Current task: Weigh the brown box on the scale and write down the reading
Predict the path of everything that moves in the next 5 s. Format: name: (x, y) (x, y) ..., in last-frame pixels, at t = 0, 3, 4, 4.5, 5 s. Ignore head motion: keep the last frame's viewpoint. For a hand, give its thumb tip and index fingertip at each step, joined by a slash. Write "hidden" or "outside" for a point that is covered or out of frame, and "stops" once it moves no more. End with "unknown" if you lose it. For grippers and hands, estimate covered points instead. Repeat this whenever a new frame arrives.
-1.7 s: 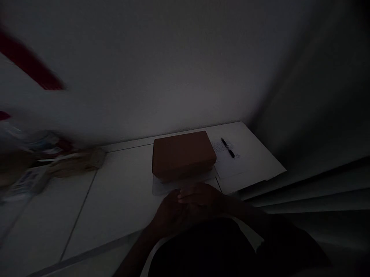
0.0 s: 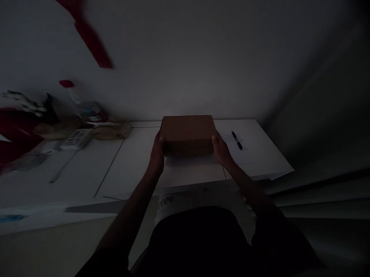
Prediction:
brown cardboard box: (188, 134) (121, 156) (160, 146) stops
black pen: (237, 140) (237, 140) (237, 140) (237, 138) (234, 133)
left hand: (162, 136)/(165, 129) (84, 173)/(73, 167) (212, 165)/(219, 163) (238, 175)/(244, 170) (239, 176)/(243, 169)
right hand: (212, 136)/(210, 128) (145, 148)/(151, 138) (210, 146)/(213, 151) (237, 138)/(238, 137) (234, 134)/(230, 131)

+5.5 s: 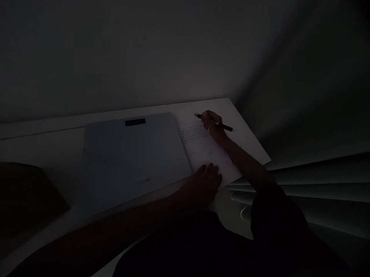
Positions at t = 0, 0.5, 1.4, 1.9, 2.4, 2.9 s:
black pen: (214, 122) (205, 134) (205, 133) (204, 133) (205, 132) (206, 135)
right hand: (203, 114)/(202, 121) (187, 136)/(193, 139) (187, 134)/(196, 139) (187, 134)/(197, 139) (188, 134)/(196, 138) (189, 131)/(193, 128)

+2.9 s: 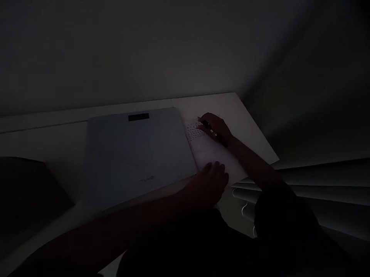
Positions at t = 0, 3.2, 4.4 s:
brown cardboard box: (30, 199) outside (134, 140)
black pen: (213, 132) (200, 141) (200, 141)
right hand: (196, 126)/(199, 124) outside/(16, 123) (179, 138)/(175, 118)

